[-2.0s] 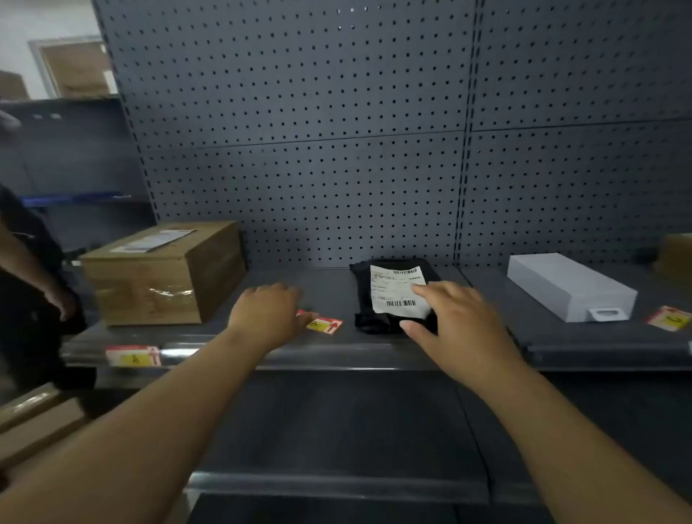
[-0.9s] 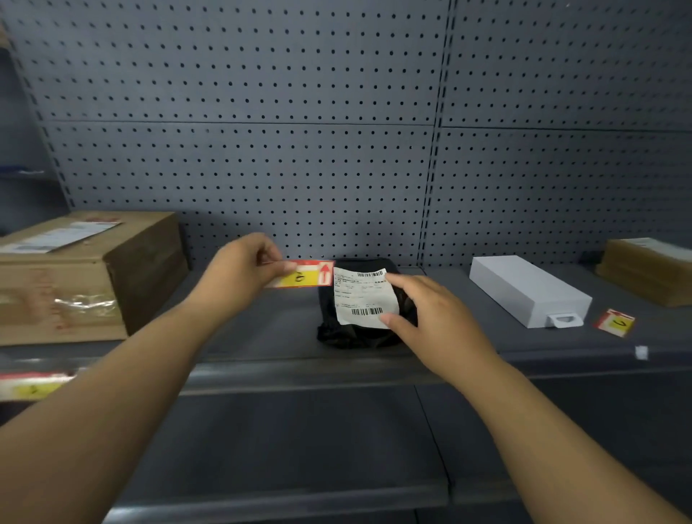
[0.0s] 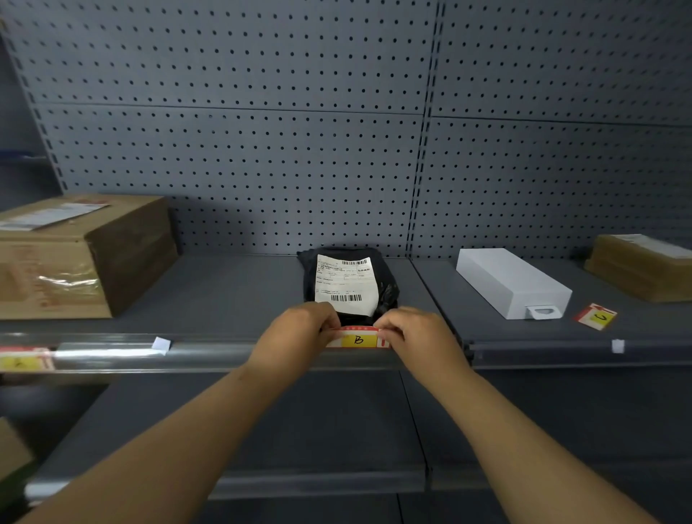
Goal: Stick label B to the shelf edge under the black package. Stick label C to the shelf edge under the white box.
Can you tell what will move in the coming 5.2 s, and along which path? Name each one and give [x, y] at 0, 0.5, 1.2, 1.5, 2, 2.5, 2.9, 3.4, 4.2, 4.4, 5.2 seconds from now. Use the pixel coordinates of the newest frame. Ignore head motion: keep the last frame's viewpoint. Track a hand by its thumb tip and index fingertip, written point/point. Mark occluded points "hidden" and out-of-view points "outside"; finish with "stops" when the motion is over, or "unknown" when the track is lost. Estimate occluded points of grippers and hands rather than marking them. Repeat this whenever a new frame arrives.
red and yellow label C: [596, 317] [596, 317] [596, 317] [596, 317] [596, 317] [596, 317] [597, 316] [623, 295] [571, 341] [574, 344] [582, 342]
left hand: [339, 326]/[335, 327] [334, 330]/[337, 332] [332, 333]/[325, 333] [358, 330]/[348, 317] [488, 304]/[472, 288] [571, 308]/[558, 296] [565, 304]/[550, 294] [560, 295]/[550, 284] [540, 336]/[536, 334] [542, 334]/[540, 333] [548, 330]/[547, 334]
right hand: [381, 328]/[373, 327] [385, 327]/[376, 331] [380, 327]/[381, 330] [406, 316]/[409, 303] [551, 284]/[553, 267] [622, 304]/[616, 283] [597, 321]/[596, 305] [639, 295]/[631, 296] [584, 325]/[569, 324] [586, 328]/[574, 330] [595, 323]/[587, 333]

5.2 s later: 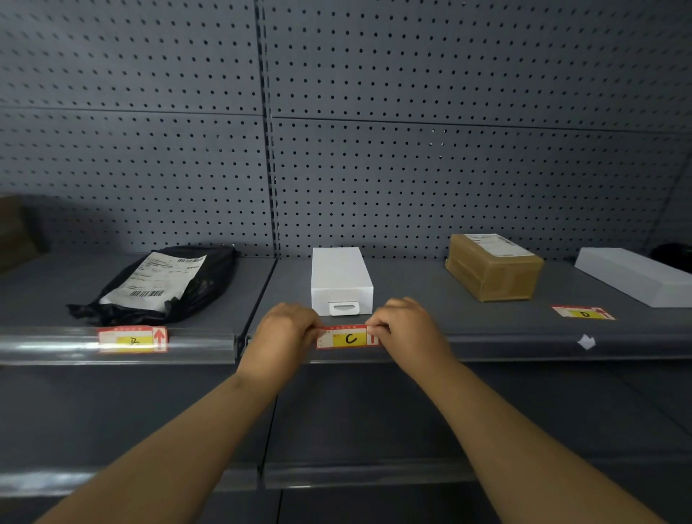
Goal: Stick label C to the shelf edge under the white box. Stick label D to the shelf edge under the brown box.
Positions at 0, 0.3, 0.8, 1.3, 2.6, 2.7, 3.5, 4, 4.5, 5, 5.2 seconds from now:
red and yellow label D: [584, 312] [584, 312] [584, 312] [584, 312] [570, 313] [569, 312] [577, 297] [537, 318] [535, 331] [539, 337] [540, 337]
left hand: [322, 325]/[324, 329] [325, 323]/[327, 324] [325, 334]/[326, 338] [322, 337]/[318, 338] [558, 304]/[537, 291] [557, 304]/[536, 291] [562, 292]/[539, 277] [532, 312]/[539, 312] [523, 325]/[519, 327] [526, 330]/[523, 327] [527, 331]/[524, 329]
right hand: [371, 319]/[369, 328] [369, 316]/[369, 323] [366, 323]/[369, 328] [366, 323]/[375, 319] [596, 311]/[592, 293] [594, 313]/[588, 296] [592, 290]/[589, 287] [562, 313]/[555, 306] [561, 320]/[563, 323] stops

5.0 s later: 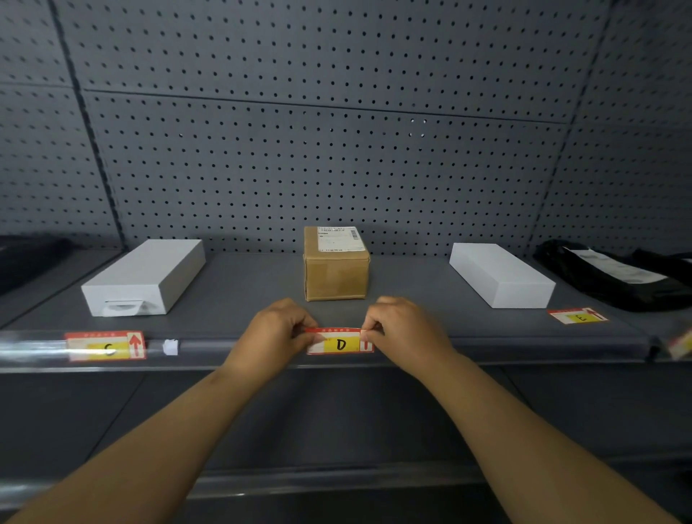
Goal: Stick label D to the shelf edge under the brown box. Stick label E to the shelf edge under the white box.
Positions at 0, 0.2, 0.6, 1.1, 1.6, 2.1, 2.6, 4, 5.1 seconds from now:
red and yellow label E: [577, 316] [577, 316] [577, 316] [577, 316] [581, 315] [584, 315] [583, 319] [566, 327] [564, 333]
left hand: [320, 334]/[319, 331] [321, 335]/[318, 332] [322, 337]/[317, 333] [346, 313]/[339, 293] [496, 287]/[470, 278] [566, 297]/[544, 289] [557, 301]/[538, 289] [542, 322]/[537, 322] [538, 323]/[539, 318]
right hand: [359, 327]/[364, 330] [358, 327]/[366, 328] [359, 328]/[367, 326] [380, 290]/[383, 282] [524, 274]/[524, 263] [590, 315]/[581, 294] [582, 327]/[583, 327] [572, 320]/[556, 312] [571, 323]/[557, 316]

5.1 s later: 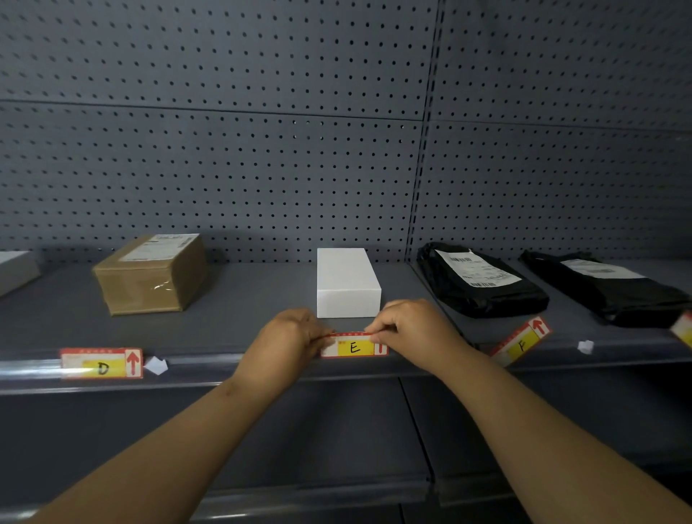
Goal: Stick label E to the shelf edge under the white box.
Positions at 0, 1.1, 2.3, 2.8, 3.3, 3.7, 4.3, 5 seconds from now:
left hand: [332, 334]/[340, 329] [336, 340]/[336, 341] [333, 335]/[333, 335] [342, 339]/[344, 335] [344, 337]/[340, 336] [337, 338]/[339, 336] [325, 347]/[334, 336] [328, 336]/[328, 339]

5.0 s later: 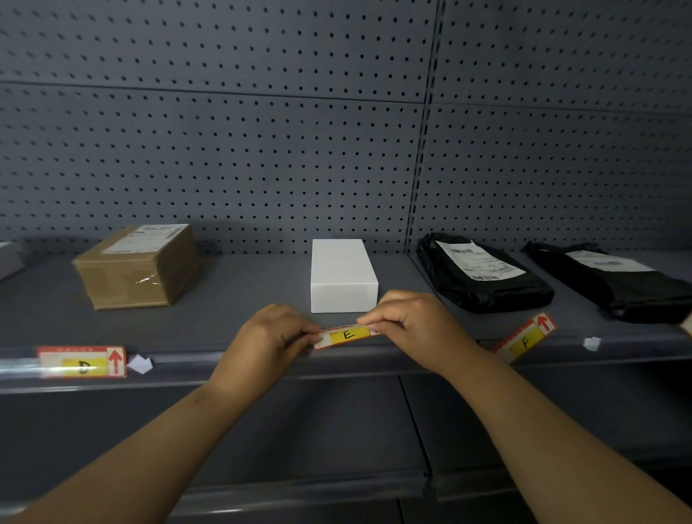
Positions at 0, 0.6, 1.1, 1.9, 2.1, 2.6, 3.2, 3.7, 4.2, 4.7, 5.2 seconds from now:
red and yellow label E: [347, 334] [344, 339] [343, 348] [352, 334] [352, 331] [354, 340] [354, 344] [354, 342] [353, 347] [352, 340] [354, 341]
left hand: [321, 334]/[321, 336] [316, 342]/[319, 338] [319, 347]/[321, 336] [324, 327]/[331, 322] [324, 325]/[330, 318] [325, 332]/[331, 328] [327, 338]/[329, 339] [326, 340]/[324, 342] [324, 343]/[322, 342] [321, 333]/[320, 336] [326, 338]/[324, 342]
right hand: [370, 322]/[355, 318] [367, 327]/[353, 323] [364, 335]/[356, 326] [379, 326]/[378, 326] [379, 325]/[379, 325] [380, 332]/[380, 335] [377, 331]/[376, 334] [379, 326]/[377, 335] [378, 334]/[378, 338] [382, 333]/[379, 332] [385, 334]/[386, 336]

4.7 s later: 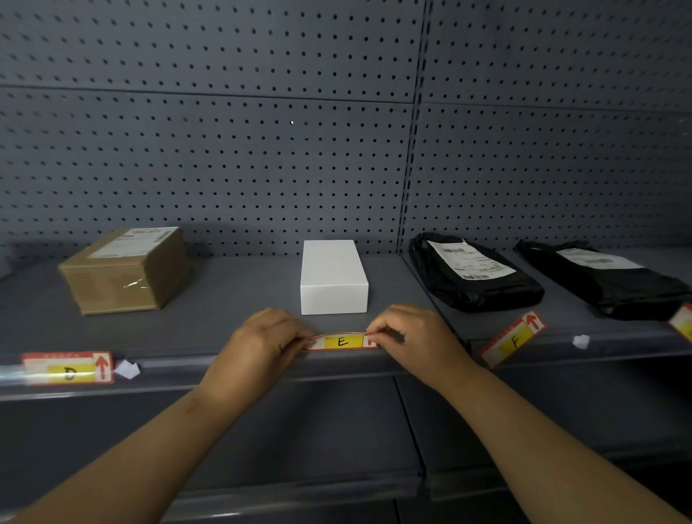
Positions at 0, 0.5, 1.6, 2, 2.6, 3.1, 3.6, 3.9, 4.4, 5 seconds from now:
red and yellow label E: [342, 341] [344, 342] [338, 340] [333, 337] [330, 338] [331, 345] [336, 336] [333, 339] stops
left hand: [309, 335]/[309, 338] [315, 340]/[313, 344] [304, 344]/[307, 341] [300, 341]/[301, 343] [292, 351]/[297, 347] [295, 355]/[295, 355] [299, 345]/[302, 346] [295, 348]/[298, 345] [291, 355]/[290, 352] [290, 352]/[296, 348]
right hand: [372, 334]/[368, 333] [375, 335]/[375, 337] [367, 331]/[363, 333] [360, 317]/[360, 322] [358, 317]/[357, 329] [357, 324]/[355, 333] [364, 322]/[360, 320] [364, 321]/[356, 319] [355, 327]/[348, 328] [360, 327]/[348, 332]

